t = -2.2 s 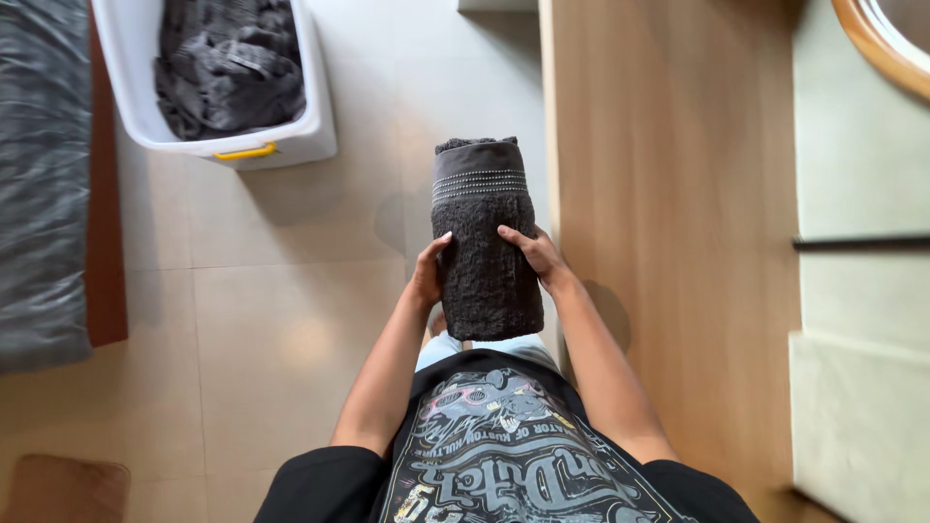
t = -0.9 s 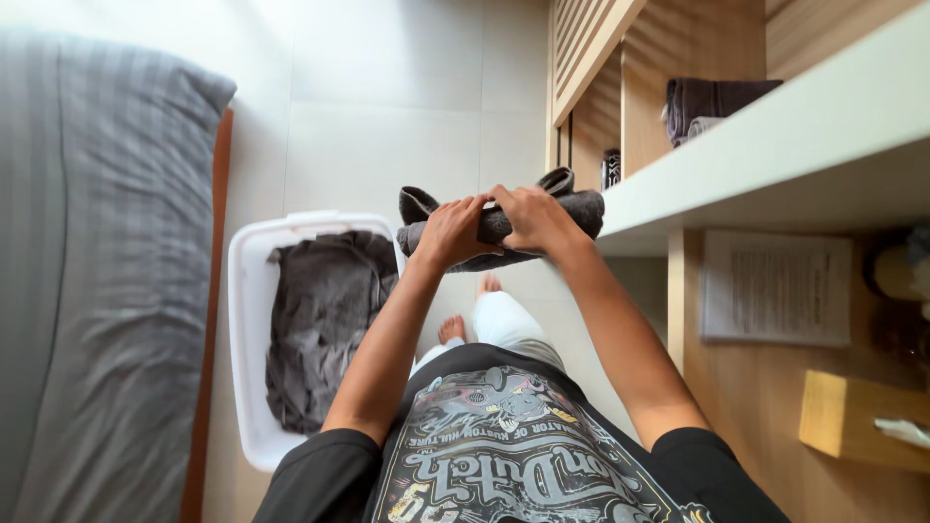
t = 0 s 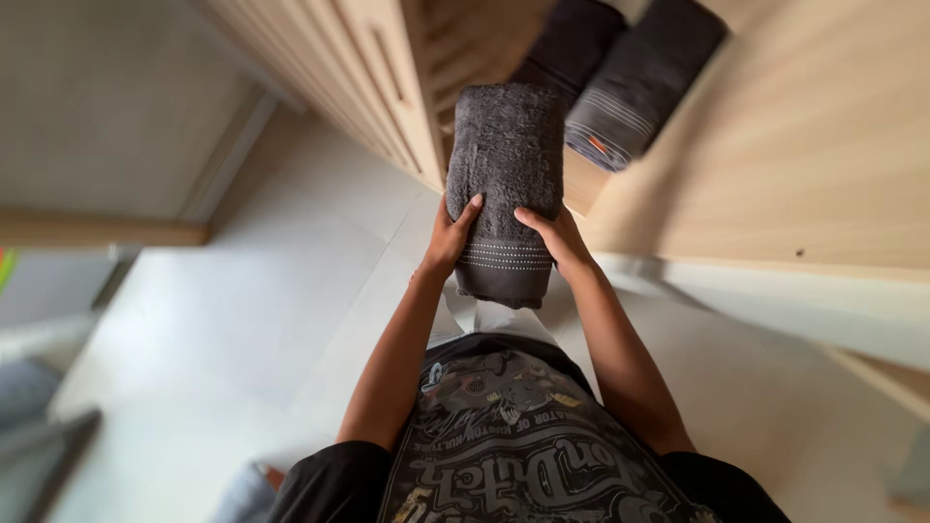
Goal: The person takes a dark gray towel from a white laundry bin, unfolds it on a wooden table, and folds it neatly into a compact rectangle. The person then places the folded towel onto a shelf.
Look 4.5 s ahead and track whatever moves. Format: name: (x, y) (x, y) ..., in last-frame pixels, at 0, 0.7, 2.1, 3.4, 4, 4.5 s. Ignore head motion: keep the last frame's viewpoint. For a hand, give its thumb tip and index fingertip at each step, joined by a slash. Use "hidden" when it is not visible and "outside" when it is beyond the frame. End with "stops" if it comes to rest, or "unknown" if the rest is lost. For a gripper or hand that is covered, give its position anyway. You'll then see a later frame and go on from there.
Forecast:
folded dark gray towel: (506, 192) (665, 61) (667, 72) (613, 124) stops
left hand: (478, 197)/(465, 182) (645, 67)/(625, 36) (661, 86)/(677, 59) (503, 282)/(517, 272) (525, 504)/(535, 505) outside
right hand: (522, 214)/(528, 195) (671, 91)/(705, 91) (645, 103)/(668, 87) (522, 307)/(546, 305) outside outside

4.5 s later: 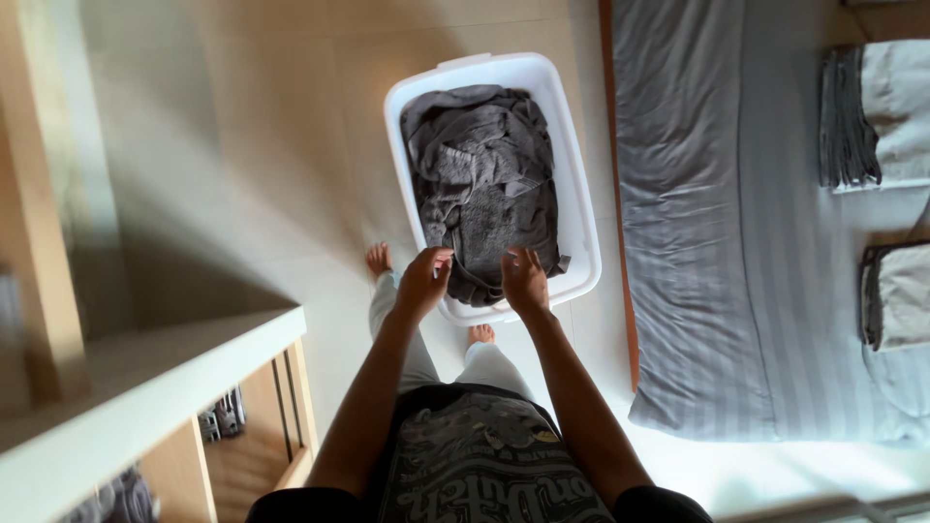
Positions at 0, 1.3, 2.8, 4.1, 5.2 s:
loose dark gray towel: (480, 171) (486, 165) outside outside outside
left hand: (448, 261)/(448, 249) (425, 135)/(429, 126) outside outside outside
right hand: (507, 258)/(512, 250) (442, 170)/(443, 178) outside outside outside

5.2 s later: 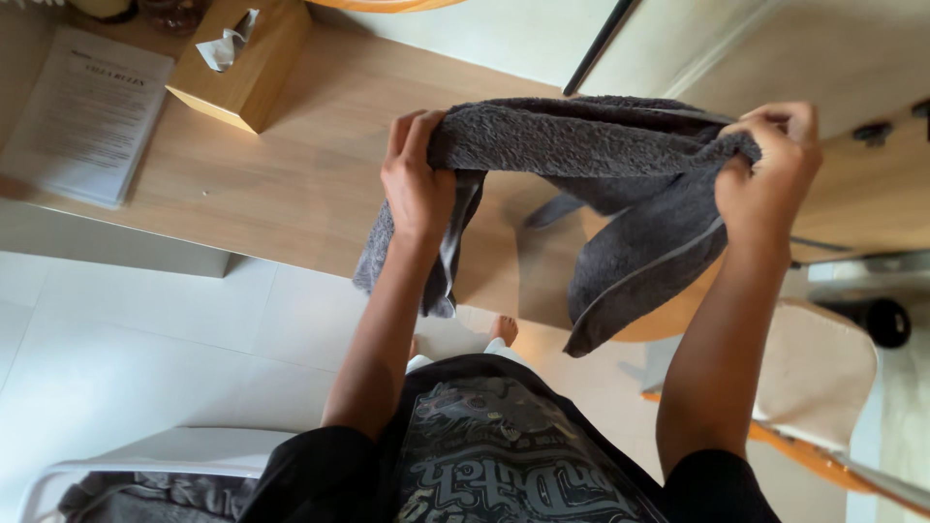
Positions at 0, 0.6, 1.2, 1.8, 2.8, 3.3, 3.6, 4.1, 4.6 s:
loose dark gray towel: (581, 153) (533, 161) (512, 164) (453, 175) (477, 149) (497, 163) (498, 168) (492, 172) (488, 172)
left hand: (426, 163)/(442, 109) (505, 251)/(483, 227) (422, 251)/(424, 242) (390, 120)/(371, 89) (510, 219)/(511, 201) (540, 214)/(551, 199) (536, 224)/(540, 218) (568, 219)/(569, 204) (597, 212)/(570, 186)
right hand: (748, 171)/(727, 145) (626, 180)/(621, 162) (475, 236)/(461, 222) (445, 110)/(447, 89) (568, 155)/(579, 145) (635, 216)/(645, 198) (700, 144)/(715, 153) (612, 228)/(635, 213) (715, 213)/(712, 216)

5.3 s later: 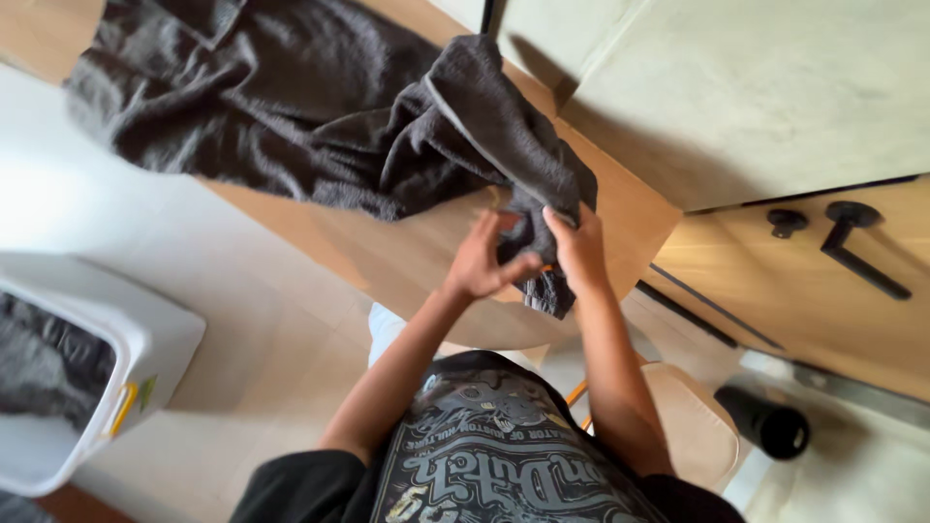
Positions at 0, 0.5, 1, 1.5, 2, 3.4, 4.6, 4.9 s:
loose dark gray towel: (356, 116) (357, 140) (376, 139) (335, 145) (335, 140) (332, 142) (294, 136) (298, 102)
left hand: (533, 261)/(512, 222) (543, 258)/(546, 234) (494, 272)/(488, 253) (495, 252)/(486, 204) (465, 219)/(469, 202) (486, 250)/(478, 244) (308, 194)/(273, 161) (356, 214)/(359, 190)
right hand: (550, 207)/(546, 199) (533, 261)/(532, 238) (656, 192)/(644, 170) (505, 259)/(504, 214) (525, 208)/(523, 196) (565, 243)/(570, 230) (321, 158)/(311, 157) (272, 122)/(269, 117)

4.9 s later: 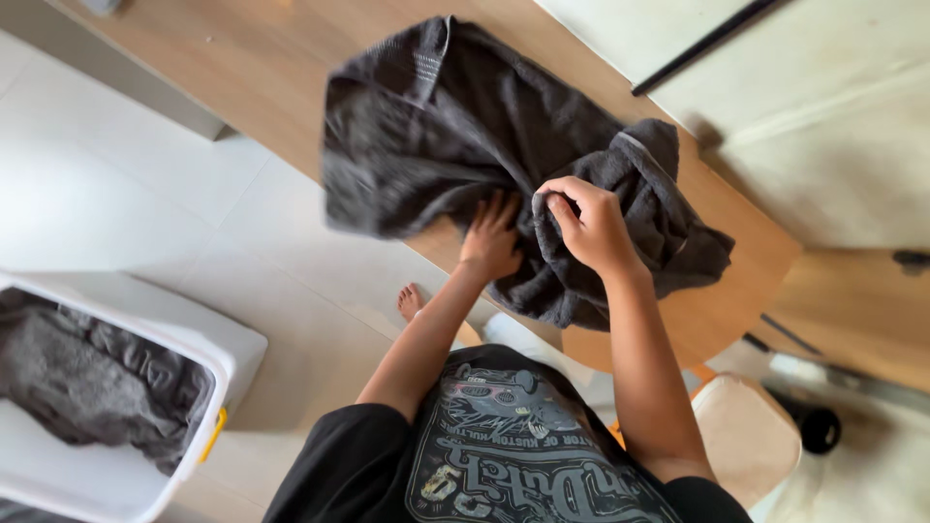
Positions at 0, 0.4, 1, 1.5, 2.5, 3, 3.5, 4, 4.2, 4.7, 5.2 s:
loose dark gray towel: (509, 160) (526, 175) (535, 150) (541, 151) (534, 160) (524, 168) (517, 156) (509, 148) (513, 153) stops
left hand: (518, 255)/(517, 231) (416, 215)/(386, 202) (424, 180)/(418, 140) (442, 204)/(446, 164) (416, 165)/(430, 175) (414, 155)/(420, 157) (390, 208)/(391, 207) (420, 133)/(422, 123) (419, 122)/(426, 107) (435, 132)/(437, 103) (432, 123)/(434, 105)
right hand: (552, 195)/(544, 190) (503, 185)/(503, 179) (455, 171)/(450, 169) (465, 167)/(460, 157) (488, 188)/(487, 164) (618, 240)/(644, 243) (460, 157)/(448, 137) (435, 127)/(459, 119) (458, 122)/(463, 125) (513, 116)/(516, 85) (501, 113)/(505, 109)

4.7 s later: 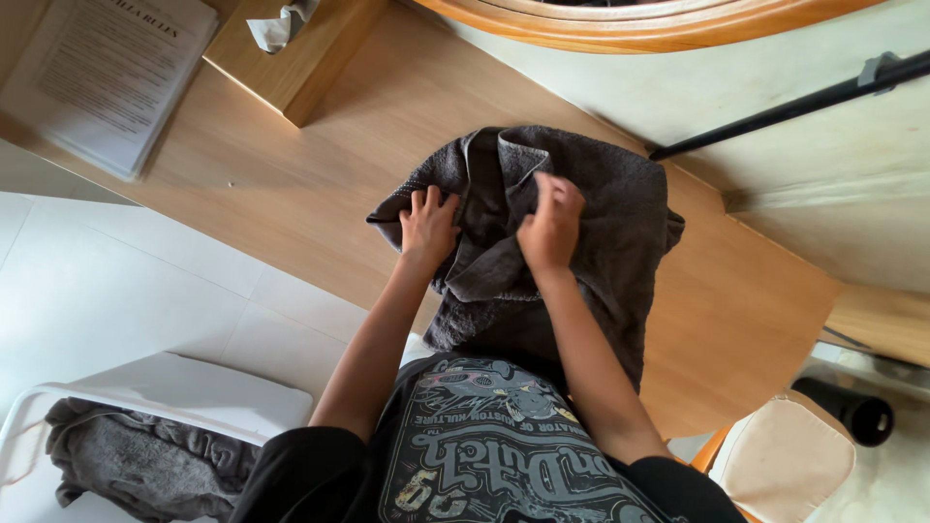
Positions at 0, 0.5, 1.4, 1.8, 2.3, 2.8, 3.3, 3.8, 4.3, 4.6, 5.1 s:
loose dark gray towel: (541, 244) (540, 245) (556, 274) (558, 282) (552, 277) (547, 276) (503, 296) (521, 402) outside outside (490, 455)
left hand: (457, 230)/(456, 202) (453, 221)/(453, 204) (479, 233)/(480, 221) (494, 254)/(475, 237) (435, 294)/(415, 294) (421, 317)/(417, 309) (356, 253)/(353, 244) (304, 349)/(301, 341) (253, 463)/(247, 466) (266, 426)/(258, 424) (300, 369)/(296, 364)
right hand: (535, 215)/(536, 187) (522, 207)/(525, 202) (493, 250)/(493, 221) (503, 244)/(507, 231) (549, 226)/(554, 220) (547, 232)/(554, 222) (653, 284)/(663, 281) (774, 458)/(781, 450) outside outside (687, 495)/(693, 492)

